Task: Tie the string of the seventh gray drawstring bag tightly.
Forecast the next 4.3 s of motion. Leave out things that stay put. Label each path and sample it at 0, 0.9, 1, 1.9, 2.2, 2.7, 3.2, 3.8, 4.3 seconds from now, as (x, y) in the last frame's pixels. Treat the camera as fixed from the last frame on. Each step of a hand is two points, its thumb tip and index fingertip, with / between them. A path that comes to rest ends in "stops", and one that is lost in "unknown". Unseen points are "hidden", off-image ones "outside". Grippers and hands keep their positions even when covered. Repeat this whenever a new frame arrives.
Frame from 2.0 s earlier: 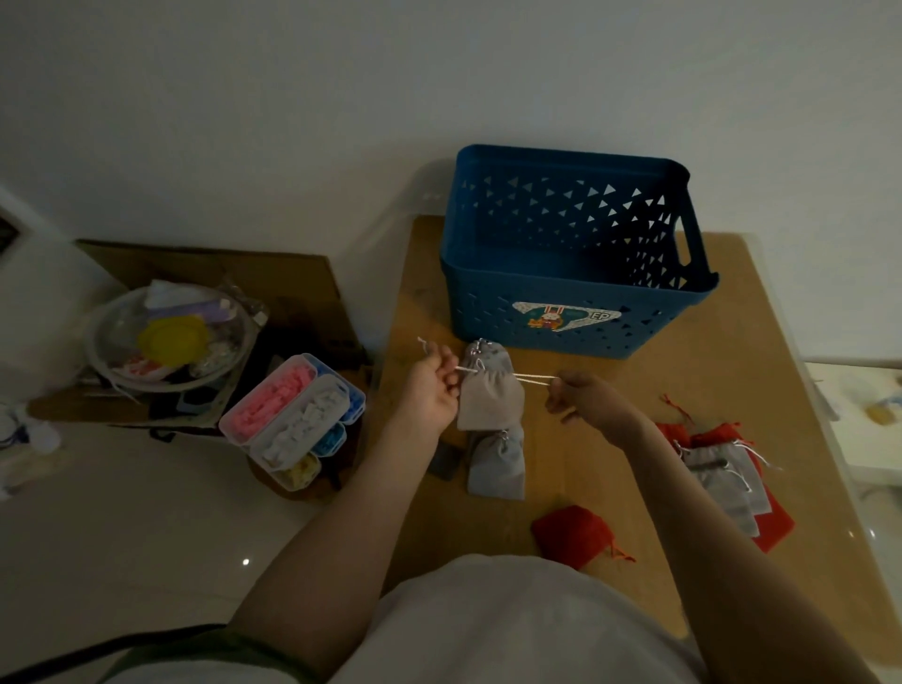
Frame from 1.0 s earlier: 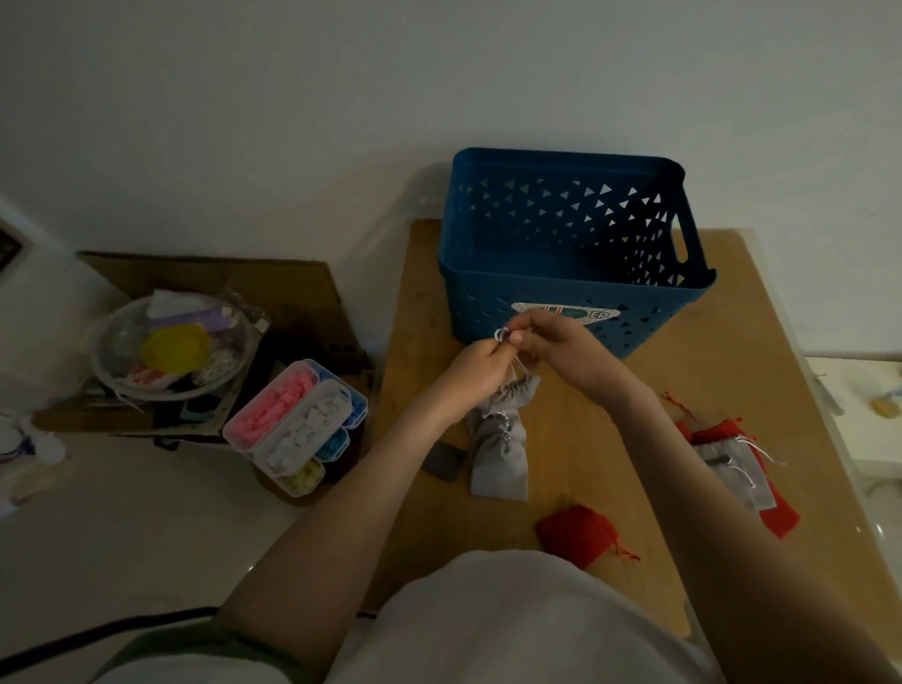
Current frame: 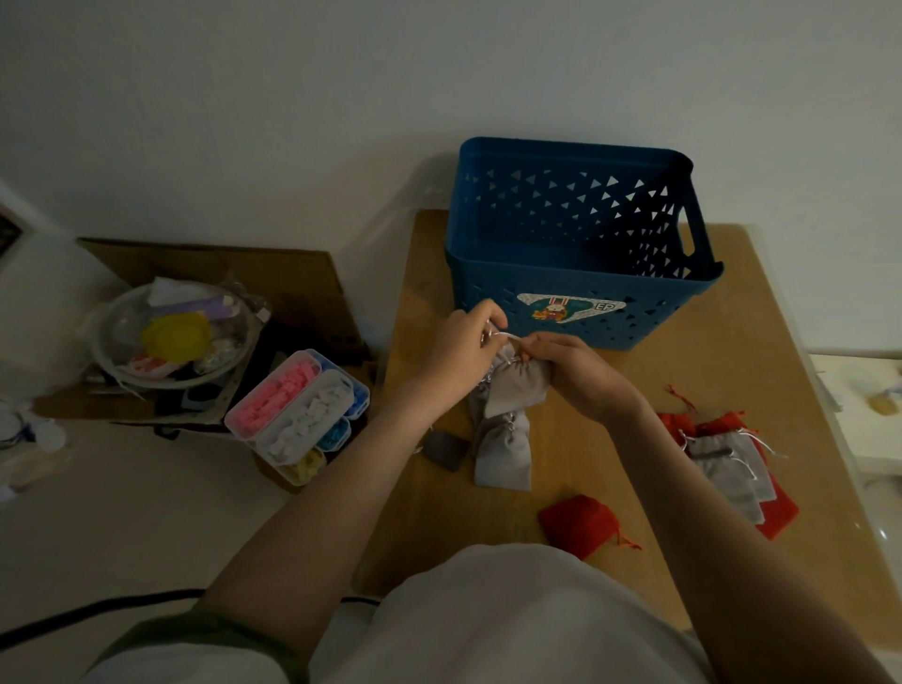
gray drawstring bag: (517, 385) (501, 384) (501, 384) (477, 392) (501, 377) (497, 374) (501, 366) (487, 387) (487, 372)
left hand: (502, 332)/(504, 326) (516, 341)/(503, 341) (507, 332)/(499, 332) (496, 316)/(491, 324) (489, 324)/(496, 328) (489, 315)/(509, 320) (484, 320)/(487, 336) (484, 321)/(482, 340) (482, 310)/(480, 314)
right hand: (518, 343)/(515, 361) (508, 333)/(511, 346) (516, 334)/(521, 344) (488, 354)/(486, 365) (506, 326)/(490, 337) (513, 322)/(489, 313) (507, 320)/(499, 319) (477, 346)/(485, 348) (481, 341)/(480, 338)

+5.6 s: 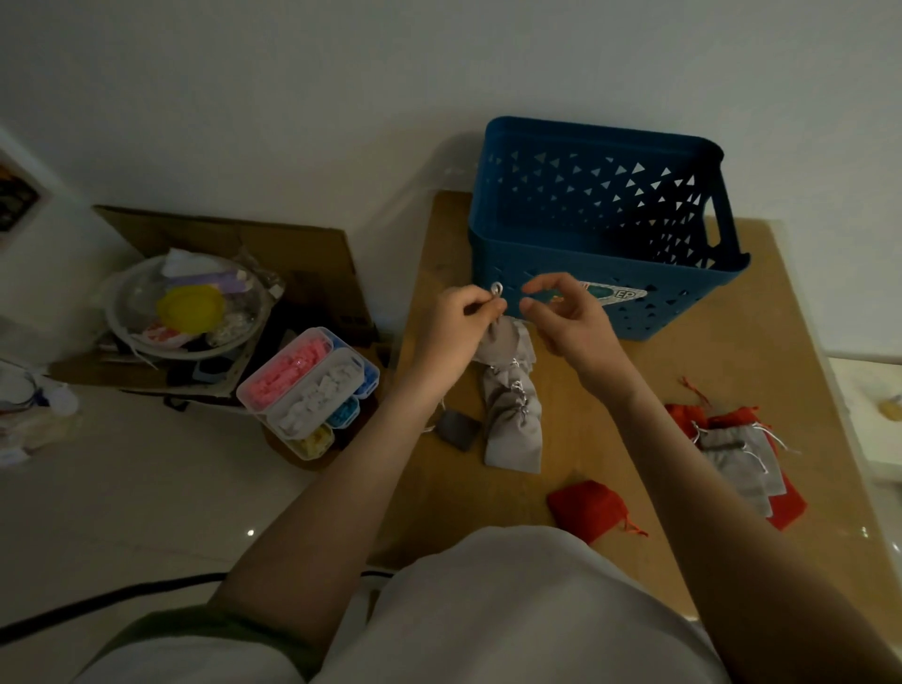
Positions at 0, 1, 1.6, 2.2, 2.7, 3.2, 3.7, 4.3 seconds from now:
gray drawstring bag: (505, 343) (483, 364) (488, 355) (490, 364) (493, 368) (498, 368) (499, 370) (495, 362)
left hand: (500, 298)/(498, 311) (511, 311)/(508, 301) (505, 305)/(510, 308) (498, 297)/(508, 307) (505, 301)/(514, 311) (510, 300)/(510, 319) (515, 310)/(521, 325) (514, 307)/(525, 313)
right hand: (523, 301)/(519, 298) (501, 336)/(501, 340) (523, 325)/(518, 337) (522, 321)/(506, 323) (514, 315)/(509, 291) (514, 307)/(520, 316) (522, 306)/(522, 314) (509, 321)/(512, 313)

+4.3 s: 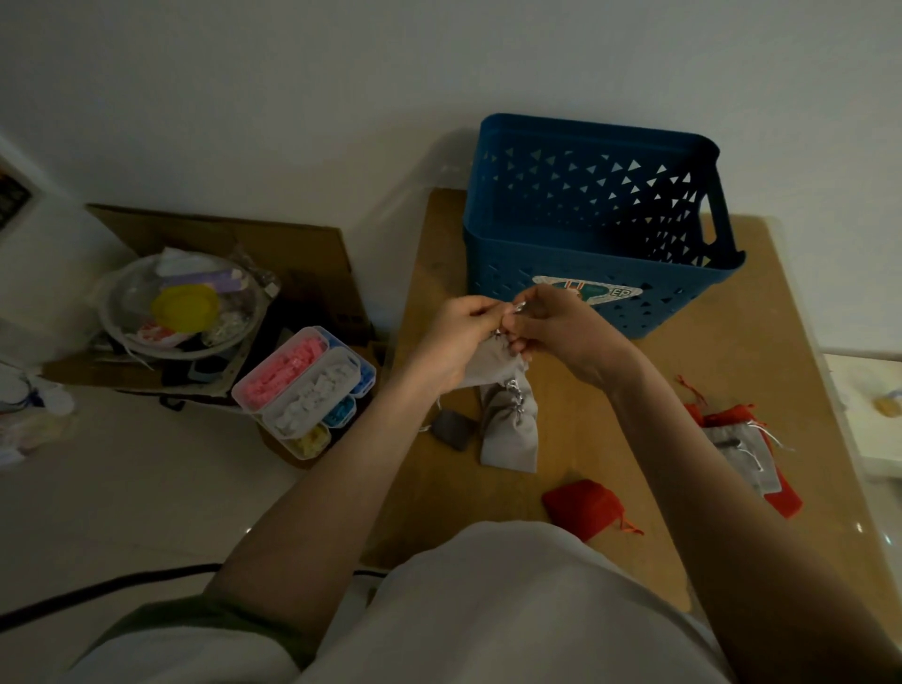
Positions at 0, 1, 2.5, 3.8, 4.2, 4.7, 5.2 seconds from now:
gray drawstring bag: (489, 361) (505, 348) (515, 369) (527, 346) (530, 352) stops
left hand: (508, 306)/(519, 311) (505, 283)/(505, 297) (505, 308)/(519, 295) (514, 296)/(510, 273) (515, 296)/(511, 288) (510, 292)/(513, 288) (506, 302)/(512, 294)
right hand: (503, 320)/(506, 312) (504, 310)/(498, 321) (513, 321)/(506, 341) (511, 306)/(511, 315) (538, 283)/(505, 314) (517, 311)/(510, 312) (539, 293)/(528, 303)

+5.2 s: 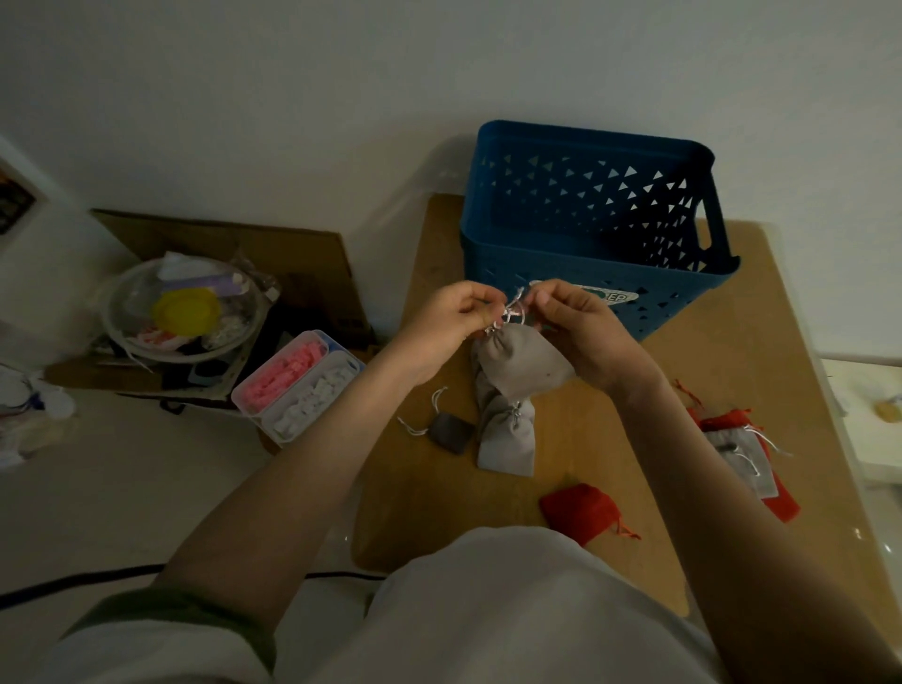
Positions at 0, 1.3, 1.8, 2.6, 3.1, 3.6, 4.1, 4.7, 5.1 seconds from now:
gray drawstring bag: (523, 362) (502, 351) (512, 347) (518, 345) (523, 358) (540, 355) (510, 350) (526, 353) (522, 344)
left hand: (502, 306)/(507, 298) (468, 253)/(476, 255) (498, 279)/(509, 287) (524, 291)/(517, 290) (496, 293)/(499, 293) (507, 284)/(508, 290) (503, 286)/(504, 289) (518, 295)/(508, 303) (493, 282)/(505, 301)
right hand: (534, 298)/(523, 307) (493, 311)/(492, 326) (512, 297)/(489, 288) (512, 289)/(508, 307) (512, 293)/(504, 307) (523, 281)/(507, 281) (516, 293)/(514, 302) (523, 276)/(513, 288) (500, 290)/(518, 282)

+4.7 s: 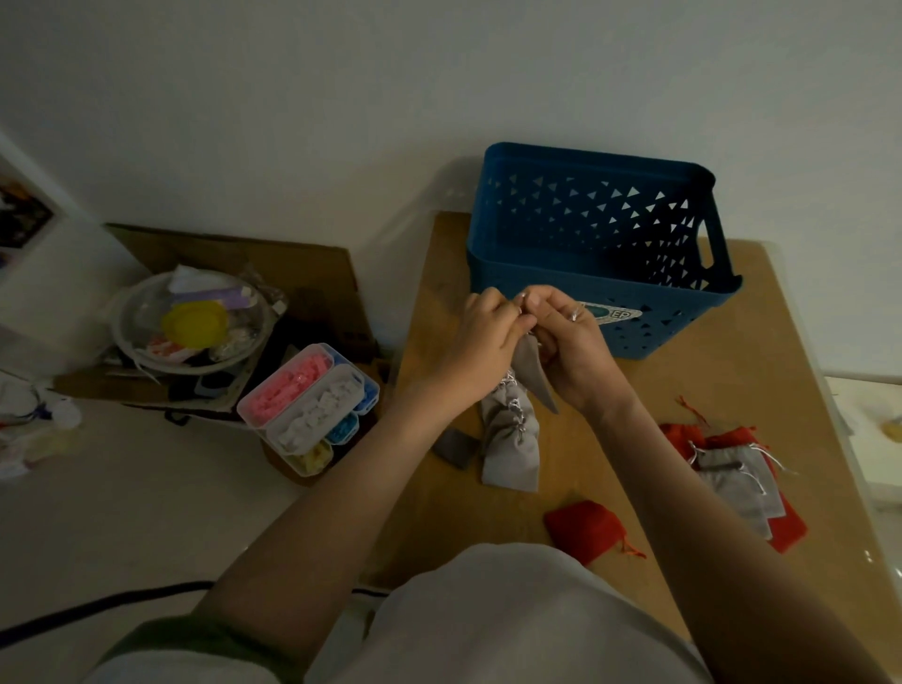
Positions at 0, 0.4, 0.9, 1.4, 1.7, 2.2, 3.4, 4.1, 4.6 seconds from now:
gray drawstring bag: (531, 369) (528, 360) (501, 348) (519, 364) (522, 366) (522, 388) (529, 372) (510, 365) (513, 359)
left hand: (524, 312)/(514, 319) (499, 299)/(511, 318) (483, 286)/(500, 299) (492, 312)/(501, 319) (494, 313)/(512, 330) (504, 306)/(529, 323) (495, 312)/(508, 328) (504, 306)/(510, 325) (504, 286)/(509, 301)
right hand: (529, 294)/(520, 305) (506, 307)/(524, 299) (515, 311)/(517, 331) (521, 321)/(527, 344) (521, 314)/(511, 336) (505, 321)/(499, 305) (510, 317)/(508, 319) (509, 326)/(511, 336) (503, 312)/(498, 322)

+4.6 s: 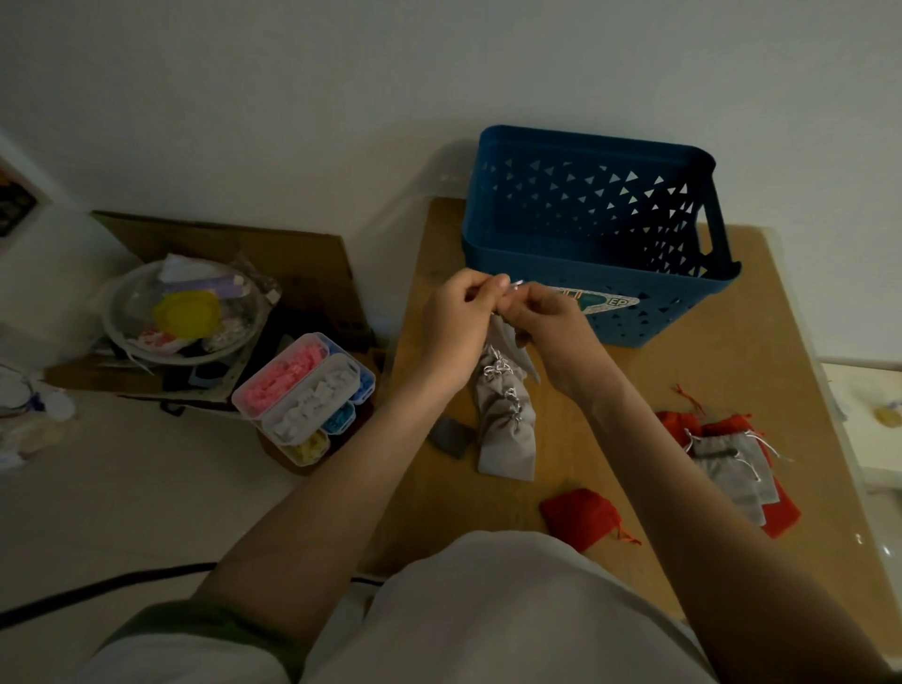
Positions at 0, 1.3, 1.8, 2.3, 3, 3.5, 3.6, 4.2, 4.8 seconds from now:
gray drawstring bag: (509, 348) (527, 386) (520, 389) (515, 372) (518, 376) (529, 364) (530, 360) (539, 364) (545, 361)
left hand: (499, 273)/(505, 289) (515, 345)/(518, 339) (505, 344)/(502, 350) (510, 322)/(519, 319) (515, 323)/(527, 306) (512, 304)/(504, 289) (518, 303)/(499, 302) (517, 307)/(497, 322) (515, 306)/(510, 310)
right hand: (498, 301)/(494, 310) (503, 350)/(492, 351) (500, 355)/(482, 361) (514, 318)/(491, 329) (520, 333)/(513, 339) (520, 322)/(509, 324) (522, 319)/(511, 322) (526, 317)/(516, 324) (530, 313)/(523, 321)

